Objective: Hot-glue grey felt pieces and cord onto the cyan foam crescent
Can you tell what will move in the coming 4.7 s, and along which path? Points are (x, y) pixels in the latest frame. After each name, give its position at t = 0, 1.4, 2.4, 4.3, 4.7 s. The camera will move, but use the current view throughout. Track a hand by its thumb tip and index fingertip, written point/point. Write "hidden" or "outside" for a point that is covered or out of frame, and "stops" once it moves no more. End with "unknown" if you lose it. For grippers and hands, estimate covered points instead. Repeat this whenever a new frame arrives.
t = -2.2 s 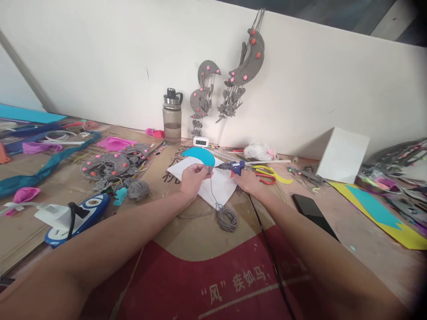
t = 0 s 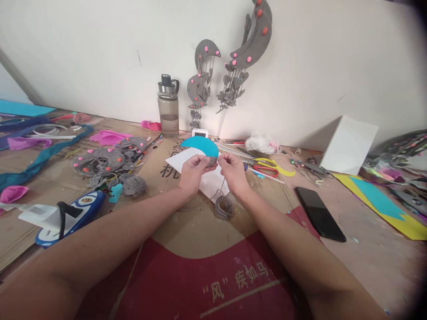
cyan foam crescent: (203, 144) (219, 146) (200, 118) (200, 130) (206, 139)
blue hot glue gun: (246, 166) (246, 166) (246, 166) (236, 165) (250, 155)
loose bundle of grey cord: (224, 206) (224, 197) (226, 182) (200, 239) (200, 239)
left hand: (211, 158)/(210, 162) (212, 159)/(204, 160) (193, 133)/(192, 137) (194, 141)/(192, 145) (201, 148)/(199, 150)
right hand: (219, 158)/(218, 161) (218, 162)/(217, 164) (228, 159)/(228, 165) (232, 173)/(242, 178) (242, 166)/(242, 166)

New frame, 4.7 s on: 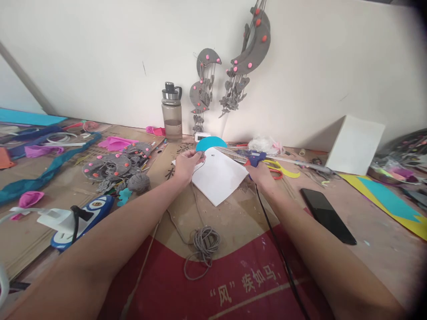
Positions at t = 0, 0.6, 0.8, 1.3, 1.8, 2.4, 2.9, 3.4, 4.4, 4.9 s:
cyan foam crescent: (209, 142) (212, 145) (213, 146) (216, 148) (214, 147) (214, 146) (217, 148) (214, 146) (211, 137) (218, 140)
blue hot glue gun: (253, 157) (230, 160) (228, 161) (227, 162) (228, 162) (230, 161) (226, 162) (230, 161) (234, 164) (243, 169)
right hand: (246, 168)/(245, 168) (224, 171)/(223, 169) (223, 172)/(223, 171) (222, 173)/(223, 171) (225, 172)/(225, 166) (226, 171)/(227, 164) (223, 173)/(223, 170) (226, 171)/(226, 165) (232, 168)/(243, 173) (208, 158)/(216, 151)

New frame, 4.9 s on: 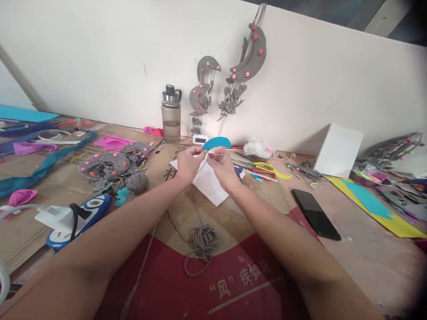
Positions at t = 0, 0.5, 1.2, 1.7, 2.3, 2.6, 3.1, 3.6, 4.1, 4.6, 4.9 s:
cyan foam crescent: (216, 142) (215, 142) (221, 145) (222, 145) (223, 145) (223, 145) (222, 144) (204, 140) stops
left hand: (207, 151)/(207, 151) (208, 151)/(207, 152) (210, 152)/(208, 154) (210, 151)/(206, 156) (210, 151)/(208, 155) (208, 150)/(209, 152) (218, 157)/(208, 154) (213, 155)/(207, 157) stops
right hand: (207, 159)/(214, 153) (212, 154)/(210, 157) (217, 153)/(216, 155) (218, 153)/(216, 155) (218, 154)/(220, 157) (217, 154)/(217, 155) (216, 154)/(215, 155) (216, 155)/(217, 154) (220, 153)/(221, 152) stops

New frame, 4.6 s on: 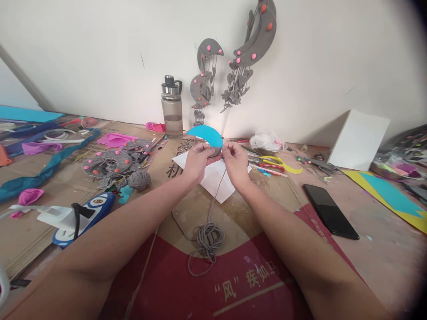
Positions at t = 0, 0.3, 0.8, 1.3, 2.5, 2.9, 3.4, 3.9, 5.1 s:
cyan foam crescent: (207, 133) (207, 134) (207, 134) (208, 134) (226, 138) stops
left hand: (218, 150)/(211, 152) (217, 148)/(213, 151) (216, 148)/(211, 153) (215, 148)/(212, 150) (214, 150)/(211, 150) (216, 149)/(213, 150) (215, 147)/(213, 148) (213, 146)/(211, 149) (210, 146)/(211, 146)

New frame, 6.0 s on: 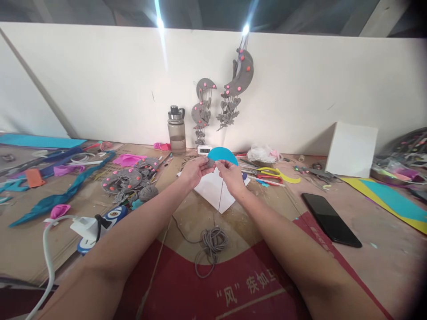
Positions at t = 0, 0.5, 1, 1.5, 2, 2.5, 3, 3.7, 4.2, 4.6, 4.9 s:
cyan foam crescent: (222, 154) (230, 153) (229, 153) (227, 155) (210, 154) (201, 147) (172, 131) (174, 135) (203, 155) (202, 156) (200, 158)
blue hot glue gun: (244, 176) (244, 176) (244, 176) (244, 176) (244, 176) (244, 176) (244, 176) (244, 176) (241, 164) (239, 157) (226, 155)
loose bundle of grey cord: (213, 241) (213, 241) (213, 241) (213, 241) (214, 238) (217, 225) (220, 198) (203, 209) (198, 210) stops
left hand: (209, 160)/(208, 161) (216, 158)/(214, 161) (205, 155)/(206, 163) (216, 169)/(213, 163) (215, 165)/(213, 169) (210, 158)/(205, 159) (183, 139)/(183, 137) (184, 144)/(183, 142) (212, 166)/(208, 168) (209, 167)/(206, 169) (208, 167)/(205, 170)
right hand: (216, 161)/(215, 166) (221, 157)/(224, 163) (221, 158)/(225, 166) (220, 162)/(219, 168) (218, 165)/(217, 166) (218, 165)/(218, 168) (211, 168)/(213, 171) (233, 174)/(231, 178) unknown

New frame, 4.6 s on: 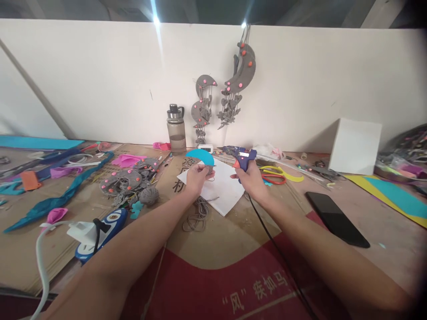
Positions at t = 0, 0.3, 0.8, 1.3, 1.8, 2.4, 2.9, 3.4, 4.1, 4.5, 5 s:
blue hot glue gun: (242, 156) (229, 155) (237, 157) (233, 170) (230, 174) stops
right hand: (235, 168)/(238, 162) (225, 162)/(225, 160) (229, 162)/(230, 159) (226, 179)/(227, 178) (226, 180)/(225, 178) (226, 181)/(226, 181) (226, 180)/(226, 180) stops

